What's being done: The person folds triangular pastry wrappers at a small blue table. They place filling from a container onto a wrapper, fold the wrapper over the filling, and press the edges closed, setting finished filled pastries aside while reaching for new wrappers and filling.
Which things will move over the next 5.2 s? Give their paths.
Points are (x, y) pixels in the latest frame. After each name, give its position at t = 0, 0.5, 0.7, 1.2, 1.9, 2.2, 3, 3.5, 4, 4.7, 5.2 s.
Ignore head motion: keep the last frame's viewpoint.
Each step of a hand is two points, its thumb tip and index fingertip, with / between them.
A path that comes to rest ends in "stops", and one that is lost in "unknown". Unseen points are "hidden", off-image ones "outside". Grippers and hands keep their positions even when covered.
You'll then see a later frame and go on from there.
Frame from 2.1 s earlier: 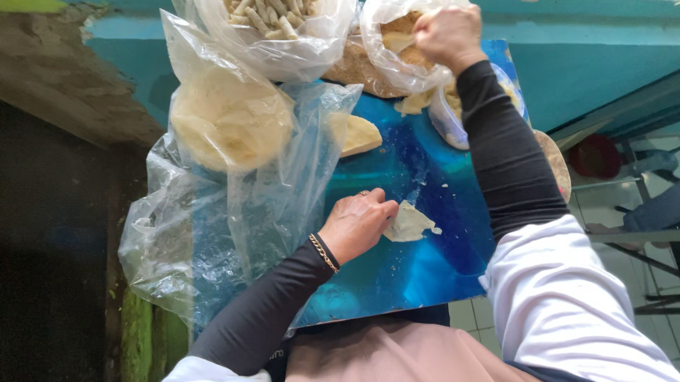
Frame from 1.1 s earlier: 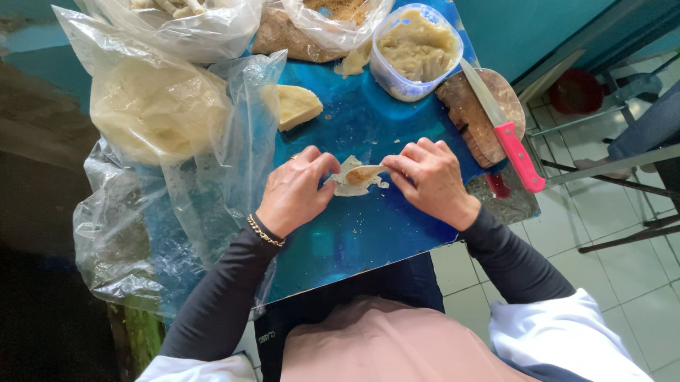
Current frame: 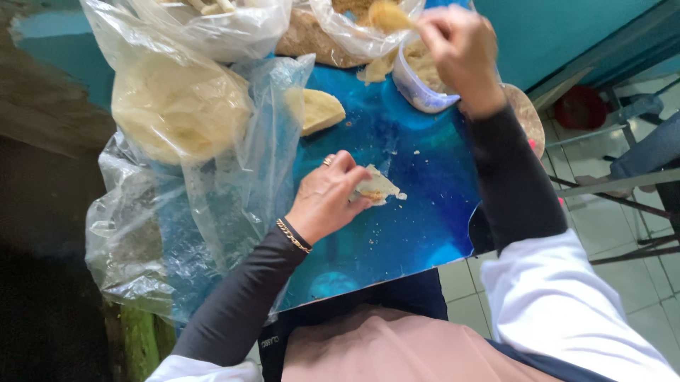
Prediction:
small white plastic spoon: (395, 18) (370, 22) stops
thin triangular pastry wrapper: (376, 187) (374, 187) (371, 187) (372, 188) (377, 189) (376, 188) (369, 181) (369, 179) (373, 178) (373, 175) (372, 173)
left hand: (367, 203)/(364, 181) (356, 193)/(355, 188) (343, 193)/(333, 183) (357, 191)/(348, 185) (365, 202)/(364, 193) (366, 206)/(365, 195) (368, 198)/(364, 191) (361, 180)/(355, 175) (364, 183)/(364, 181) (366, 180)/(363, 180) (367, 183)/(368, 179)
right hand: (427, 27)/(428, 31) (397, 1)/(403, 6) (407, 145)/(414, 140) (392, 194)/(395, 187) (389, 203)/(396, 186) (388, 199)/(389, 184) (374, 188)/(378, 182) (374, 195)/(375, 188) (377, 183)/(380, 176) (375, 184)/(377, 176) (376, 175)/(380, 174)

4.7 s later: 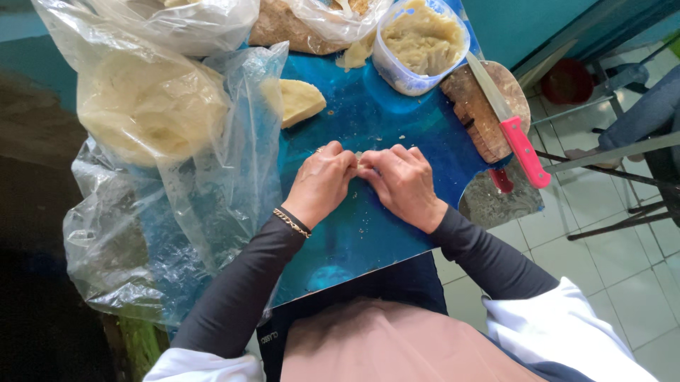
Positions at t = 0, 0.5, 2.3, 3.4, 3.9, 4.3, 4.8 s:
thin triangular pastry wrapper: hidden hidden hidden hidden (287, 91) (301, 82) (343, 66)
stack of triangular pastry wrappers: (297, 102) (297, 102) (297, 102) (296, 83) (285, 82) (291, 90) (290, 87)
left hand: (353, 168)/(350, 169) (354, 171)/(355, 166) (262, 94)/(260, 86) (269, 100)/(254, 81) (275, 110)/(266, 86) (286, 113)/(282, 86) (303, 116)/(301, 99)
right hand: (362, 172)/(364, 163) (362, 163)/(366, 161) (279, 49)/(289, 44) (301, 65)/(323, 60) (299, 95)/(300, 74) (301, 57)/(302, 59) (358, 58)/(348, 58)

